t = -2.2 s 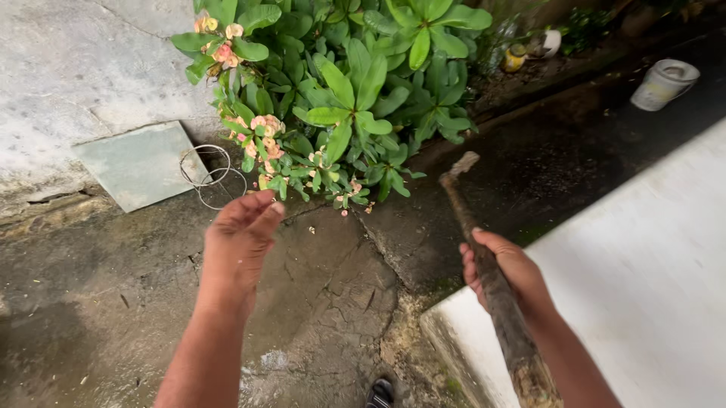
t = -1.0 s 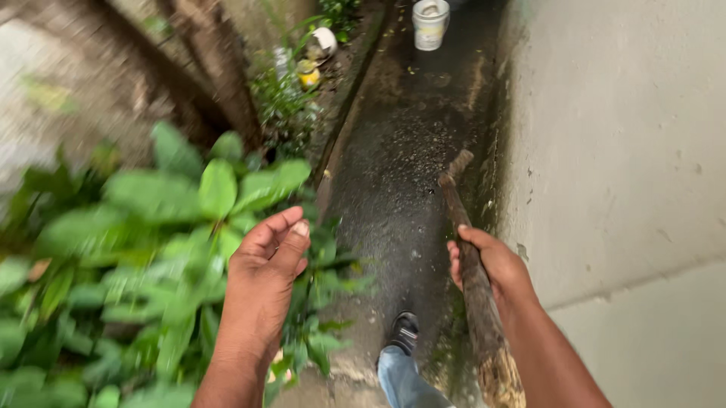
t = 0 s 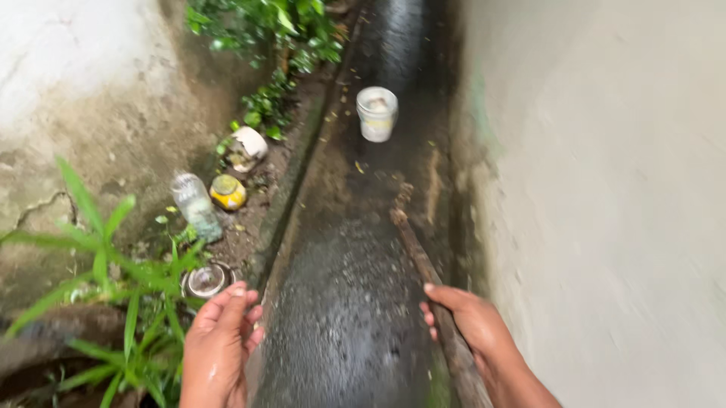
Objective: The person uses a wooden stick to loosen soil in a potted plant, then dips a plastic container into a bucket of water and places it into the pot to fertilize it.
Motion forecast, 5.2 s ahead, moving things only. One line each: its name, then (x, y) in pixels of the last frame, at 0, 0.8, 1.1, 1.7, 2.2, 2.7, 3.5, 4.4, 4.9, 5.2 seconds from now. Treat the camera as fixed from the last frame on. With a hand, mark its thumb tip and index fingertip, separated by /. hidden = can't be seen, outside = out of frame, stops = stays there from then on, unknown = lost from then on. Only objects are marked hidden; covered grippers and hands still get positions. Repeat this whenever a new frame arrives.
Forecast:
wooden stick with small metal hoe head: (440, 308) (495, 152) (470, 93) (424, 67) (434, 16) (412, 15) (407, 47) (404, 68) (392, 70) (389, 82)
left hand: (240, 290)/(246, 285) (289, 114)/(289, 121) (282, 76)/(282, 87) (284, 54)/(284, 64) (340, 23)/(336, 32) (361, 35)/(358, 43) (383, 42)/(380, 53) (407, 68)/(402, 77) (395, 81)/(388, 87) (387, 88)/(379, 92)
right hand: (430, 286)/(424, 297) (467, 123)/(466, 140) (452, 71)/(449, 86) (416, 58)/(413, 73) (426, 9)/(423, 20) (412, 12)/(411, 24) (425, 42)/(414, 51) (419, 62)/(404, 67) (403, 66)/(390, 73) (402, 79)/(386, 82)

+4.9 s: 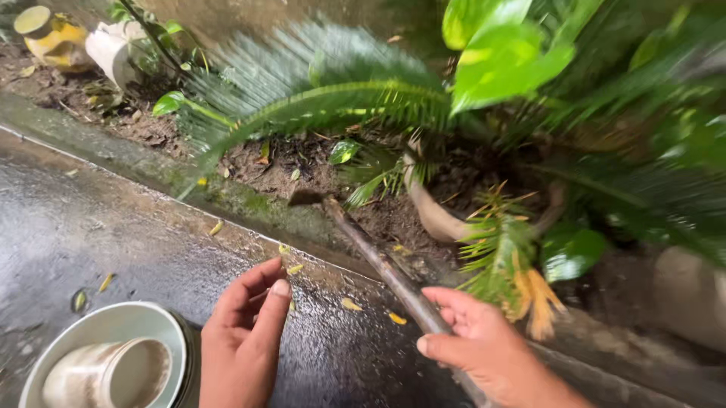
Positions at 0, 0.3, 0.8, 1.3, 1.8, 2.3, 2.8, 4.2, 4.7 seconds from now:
wooden stick with small metal hoe head: (413, 301) (383, 295) (524, 272) (513, 274) (492, 302) (487, 298) (495, 292) (517, 246) (519, 245)
left hand: (281, 294)/(275, 270) (299, 273)/(294, 247) (314, 282)/(305, 245) (343, 319)/(338, 279) (377, 280)/(369, 244) (360, 284)/(355, 251) (356, 282)/(354, 252) (367, 262)/(359, 228) (400, 257)/(392, 224)
right hand: (421, 346)/(418, 297) (399, 348)/(398, 290) (557, 369)/(551, 284) (538, 333)/(543, 294) (482, 341)/(508, 272) (471, 322)/(492, 303) (482, 329)/(508, 302) (532, 291)/(568, 285) (510, 284)/(536, 288)

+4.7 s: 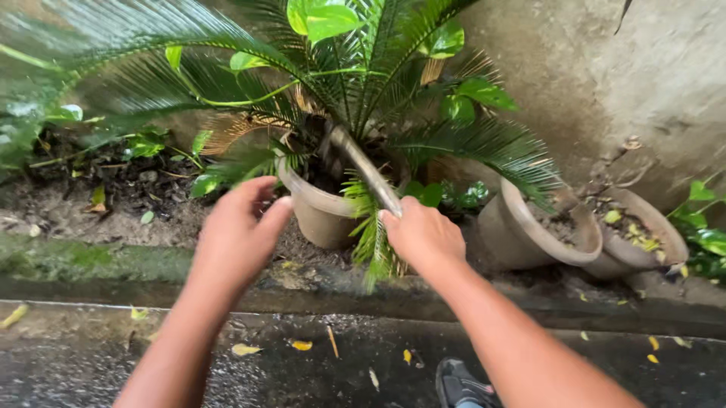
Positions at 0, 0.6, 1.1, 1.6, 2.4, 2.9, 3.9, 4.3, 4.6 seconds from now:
wooden stick with small metal hoe head: (381, 190) (400, 235) (416, 247) (420, 262) (432, 262) (440, 265) (410, 226) (421, 214) (404, 238)
left hand: (287, 209)/(273, 187) (324, 221)/(291, 203) (322, 221)/(301, 220) (319, 228)/(297, 224) (314, 220)/(301, 216) (319, 220)/(301, 217) (293, 222)/(293, 223) (296, 223)/(297, 221) (297, 222)/(295, 217)
right hand: (383, 221)/(403, 224) (386, 257)/(401, 254) (405, 256)/(410, 279) (398, 215)/(403, 236) (402, 221)/(406, 241) (407, 237)/(416, 257) (414, 266)/(426, 251) (418, 247)/(437, 252) (404, 270)/(414, 255)

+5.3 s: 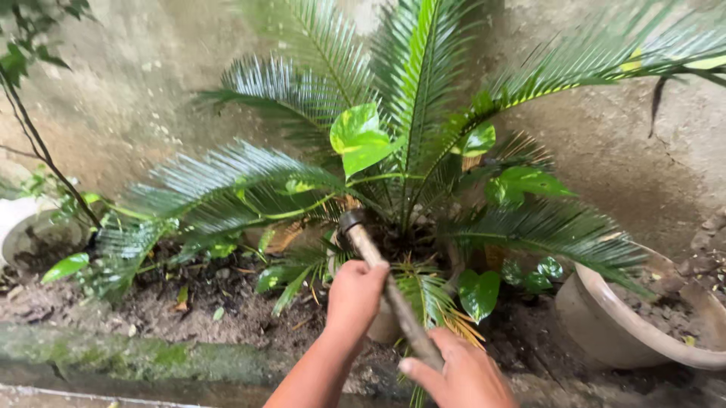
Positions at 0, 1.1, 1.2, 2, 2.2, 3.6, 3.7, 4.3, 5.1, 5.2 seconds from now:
wooden stick with small metal hoe head: (406, 320) (325, 309) (327, 308) (297, 312) (296, 311) (329, 305) (326, 312) (290, 377) (255, 362) (255, 362)
dark clump of soil: hidden (413, 255) (409, 259) (366, 263) (371, 252) hidden hidden hidden hidden hidden
left hand: (386, 263)/(375, 283) (361, 268)/(356, 293) (359, 269)/(355, 296) (327, 251)/(326, 279) (327, 244)/(327, 273) (351, 229)/(348, 243) (354, 240)/(342, 245) (317, 308)/(293, 297) (351, 276)/(328, 293) (356, 273)/(330, 287)
right hand: (406, 363)/(422, 337) (425, 229)/(408, 232) (416, 229)/(406, 236) (384, 252)/(390, 231) (385, 246)/(397, 222) (361, 275)/(348, 262) (365, 258)/(349, 275) (361, 305)/(359, 285) (412, 256)/(414, 245) (410, 253)/(411, 241)

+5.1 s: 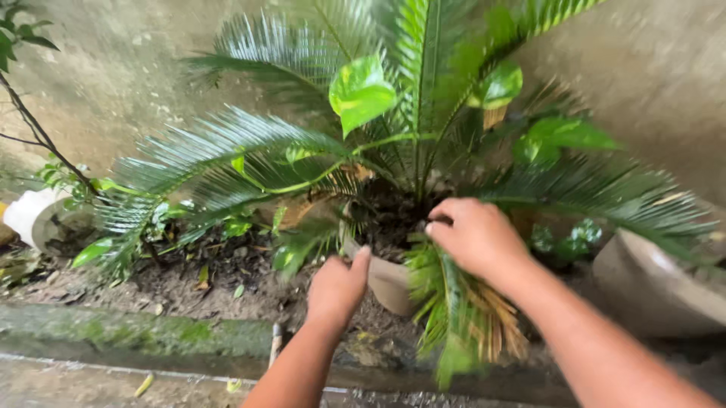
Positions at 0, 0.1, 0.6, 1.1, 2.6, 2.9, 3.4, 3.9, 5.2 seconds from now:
dark clump of soil: hidden hidden hidden hidden (429, 206) (405, 210) (385, 209) (375, 191) hidden
left hand: (366, 251)/(344, 270) (371, 249)/(346, 263) (345, 275)/(343, 276) (372, 268)/(367, 264) (374, 257)/(350, 254) (412, 220)/(377, 168) (384, 212)/(380, 209) (350, 220)/(351, 223) (382, 267)/(370, 248)
right hand: (430, 228)/(433, 216) (428, 225)/(429, 212) (392, 253)/(391, 234) (391, 268)/(382, 231) (419, 225)/(435, 193) (419, 196)/(422, 187) (394, 209)/(399, 195) (398, 212)/(399, 200) (474, 233)/(466, 212)

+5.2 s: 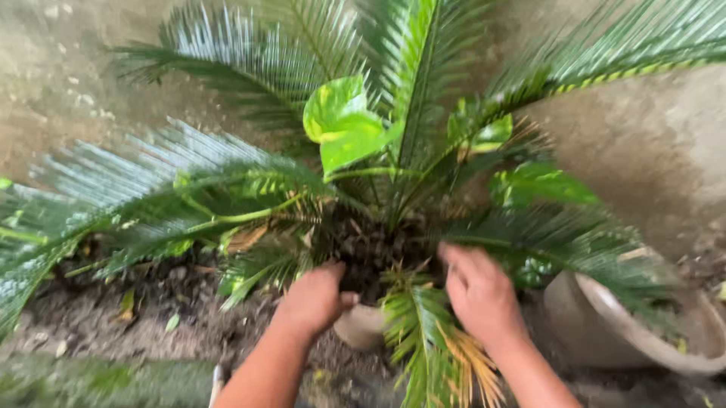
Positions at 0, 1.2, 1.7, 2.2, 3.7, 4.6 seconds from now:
right hand: (457, 274)/(449, 251) (432, 302)/(421, 261) (449, 284)/(465, 253) (439, 231)/(455, 202) (416, 242)/(428, 232) (409, 242)/(405, 230)

